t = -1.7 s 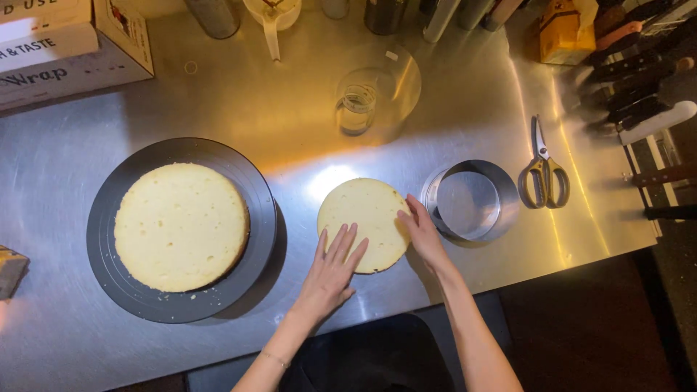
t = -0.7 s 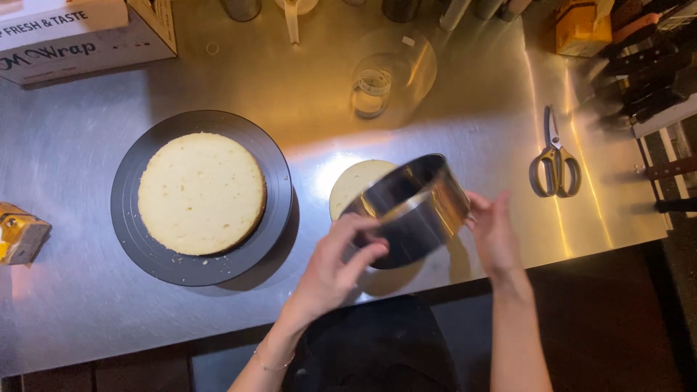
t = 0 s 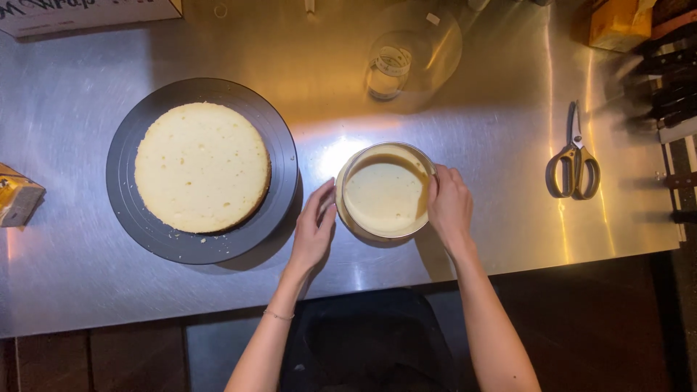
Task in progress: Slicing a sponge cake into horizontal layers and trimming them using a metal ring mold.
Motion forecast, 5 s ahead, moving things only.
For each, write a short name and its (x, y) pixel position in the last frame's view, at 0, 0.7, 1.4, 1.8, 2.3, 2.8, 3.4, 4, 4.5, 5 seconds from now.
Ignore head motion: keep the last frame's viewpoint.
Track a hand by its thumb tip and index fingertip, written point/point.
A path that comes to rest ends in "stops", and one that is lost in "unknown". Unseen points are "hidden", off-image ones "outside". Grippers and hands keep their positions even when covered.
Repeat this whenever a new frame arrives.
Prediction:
left hand: (340, 210)/(336, 182) (344, 194)/(345, 178) (332, 180)/(338, 169) (349, 168)/(348, 166) (338, 168)/(344, 166) (339, 168)/(344, 167) (350, 150)/(349, 144) (350, 151)/(349, 144) (349, 150)/(346, 141) (350, 151)/(345, 138)
right hand: (435, 177)/(434, 166) (435, 182)/(435, 174) (427, 175)/(436, 161) (432, 167)/(428, 158) (429, 168)/(424, 158) (430, 170)/(424, 160) (424, 161)/(423, 149) (419, 158)/(416, 149) (418, 160)/(416, 150) (416, 163)/(416, 150)

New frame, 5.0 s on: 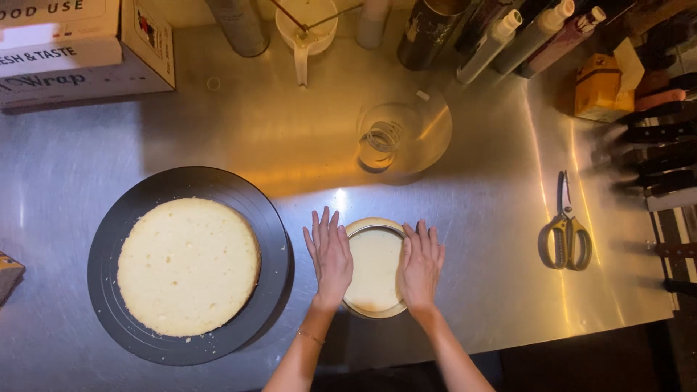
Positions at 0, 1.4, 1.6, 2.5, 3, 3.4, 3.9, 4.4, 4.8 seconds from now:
metal ring mold: (375, 270) (440, 266) (497, 243) (492, 245) (526, 160) (528, 154) stops
thin sponge cake layer: (375, 267) (441, 272) (498, 249) (483, 244) stops
thick sponge cake layer: (188, 267) (188, 267) (188, 267) (188, 267) (188, 267) (188, 267) (114, 268) (36, 257) (16, 263)
dark gray cake turntable: (188, 266) (188, 266) (188, 266) (188, 266) (188, 266) (188, 266) (111, 267) (36, 260) (33, 259)
left hand: (341, 228)/(336, 212) (339, 307)/(343, 283) (514, 317)/(515, 294) (523, 288)/(504, 254) (419, 384)/(421, 361) (78, 348)/(90, 331) outside/(27, 280) outside outside
right hand: (408, 239)/(408, 222) (496, 275)/(495, 265) (550, 269)/(551, 264) (555, 262)/(554, 256) (568, 182)/(566, 188) (466, 211)/(456, 208) (225, 246)/(224, 241) (123, 242)/(143, 234) (69, 268)/(102, 237)

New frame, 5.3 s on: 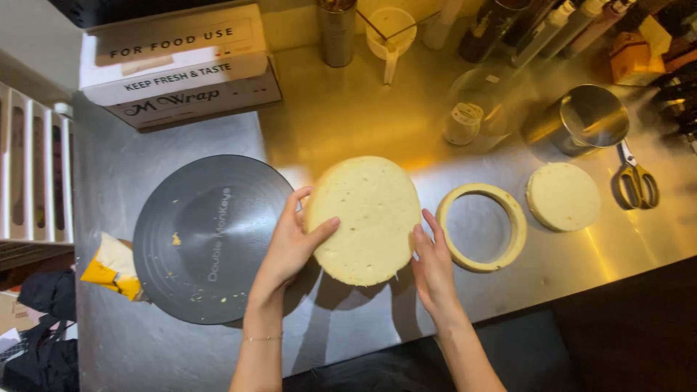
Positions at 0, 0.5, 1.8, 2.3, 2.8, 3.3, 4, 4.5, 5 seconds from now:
metal ring mold: (586, 119) (586, 119) (389, 236) stops
thick sponge cake layer: (364, 220) (391, 236) stops
left hand: (337, 222)/(319, 191) (386, 210)/(371, 193) (352, 249)/(354, 235) (350, 247)/(354, 234) (346, 233)/(350, 226) (362, 225)/(359, 216) (359, 226)/(354, 218) (355, 212)/(346, 200) (353, 211)/(346, 200)
right hand: (414, 233)/(415, 215) (476, 246)/(478, 236) (435, 238)/(433, 223) (434, 243)/(435, 225) (452, 213)/(441, 211) (454, 203)/(433, 213) (453, 199)/(431, 209) (420, 197)/(420, 188) (412, 200)/(412, 187)

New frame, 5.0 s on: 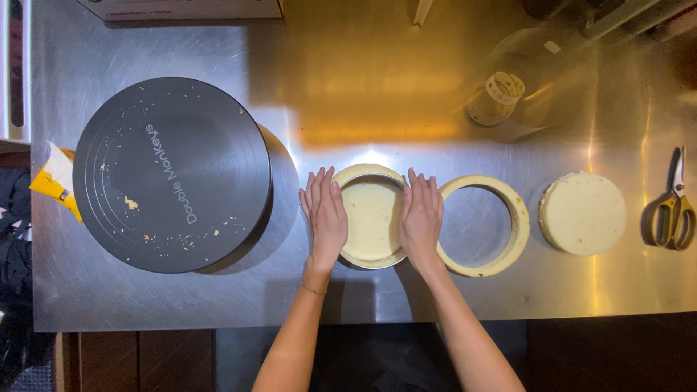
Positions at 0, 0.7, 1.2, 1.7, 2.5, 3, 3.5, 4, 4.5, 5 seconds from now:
metal ring mold: (371, 219) (370, 218) (370, 217) (370, 225) (395, 107) (385, 99) stops
uneven ring of cake trimming: hidden hidden hidden hidden (367, 219) (368, 218) (370, 217) (401, 203) (629, 215) outside
left hand: (334, 186)/(331, 169) (338, 184)/(332, 168) (336, 185)/(329, 169) (318, 226)/(323, 212) (327, 223)/(313, 213) (331, 222)/(319, 213) (332, 219)/(327, 211) (354, 213)/(360, 203) (587, 202)/(577, 198) outside
right hand: (407, 189)/(412, 171) (403, 189)/(407, 171) (405, 187)/(410, 169) (417, 206)/(416, 198) (435, 122)/(438, 125) (400, 185)/(411, 182) (396, 182)/(408, 178) (452, 171)/(447, 171) outside/(680, 206) outside

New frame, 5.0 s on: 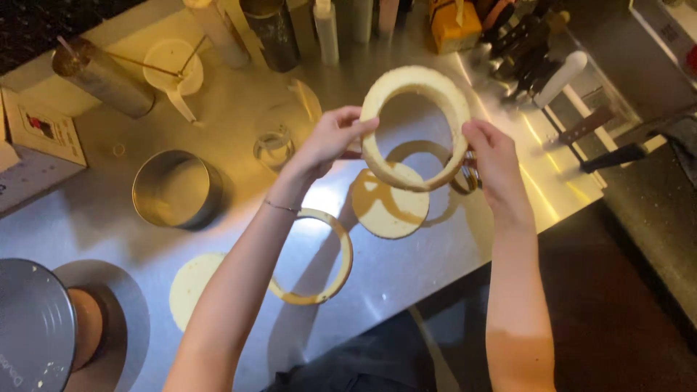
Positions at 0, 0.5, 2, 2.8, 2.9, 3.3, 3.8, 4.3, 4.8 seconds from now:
thick sponge cake layer: (203, 291) (203, 291) (203, 291) (203, 291) (203, 291) (203, 291) (203, 291) (219, 299) (215, 297)
thin ring of cake trimming: (306, 257) (306, 257) (313, 268) outside outside hidden hidden hidden hidden
uneven ring of cake trimming: (415, 127) (404, 105) (312, 258) outside outside hidden hidden hidden hidden
left hand: (373, 123)/(375, 122) (379, 101)/(371, 99) (294, 263)/(286, 236) outside outside outside outside (245, 352)/(219, 320) (181, 311)/(157, 299)
right hand: (466, 127)/(457, 127) (439, 94)/(434, 97) (336, 251)/(344, 242) outside outside outside outside (281, 310)/(279, 296) (285, 276)/(284, 267)

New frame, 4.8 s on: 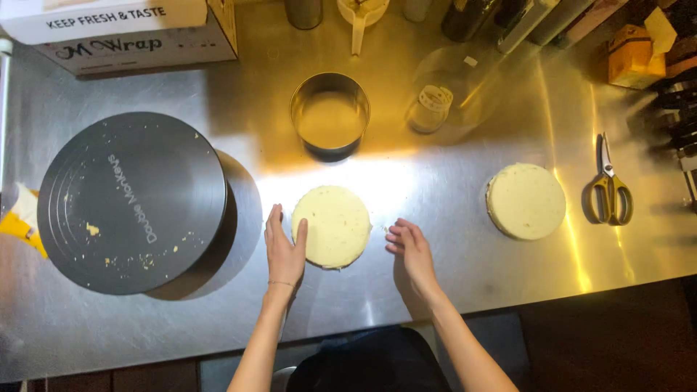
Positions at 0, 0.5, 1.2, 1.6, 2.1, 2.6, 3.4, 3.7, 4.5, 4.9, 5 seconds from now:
metal ring mold: (330, 114) (330, 114) (343, 131) (342, 224) (339, 223) (337, 220) (339, 212) stops
left hand: (312, 227)/(286, 207) (317, 255)/(306, 247) (273, 243)/(277, 233) (300, 225)/(300, 211) (296, 221)/(297, 210) (298, 207)/(298, 198) (306, 191)/(312, 189) (310, 189)/(314, 187) (309, 190)/(314, 187) (308, 181)/(309, 175) (302, 179)/(304, 173)
right hand: (402, 232)/(396, 223) (348, 183)/(347, 173) (385, 144)/(386, 129) (382, 236)/(388, 217) (377, 235)/(385, 216) (372, 207)/(382, 197) (373, 202)/(375, 198) (374, 202)/(378, 192) (376, 214)/(382, 198) (376, 221)/(382, 197) (376, 226)/(384, 198)

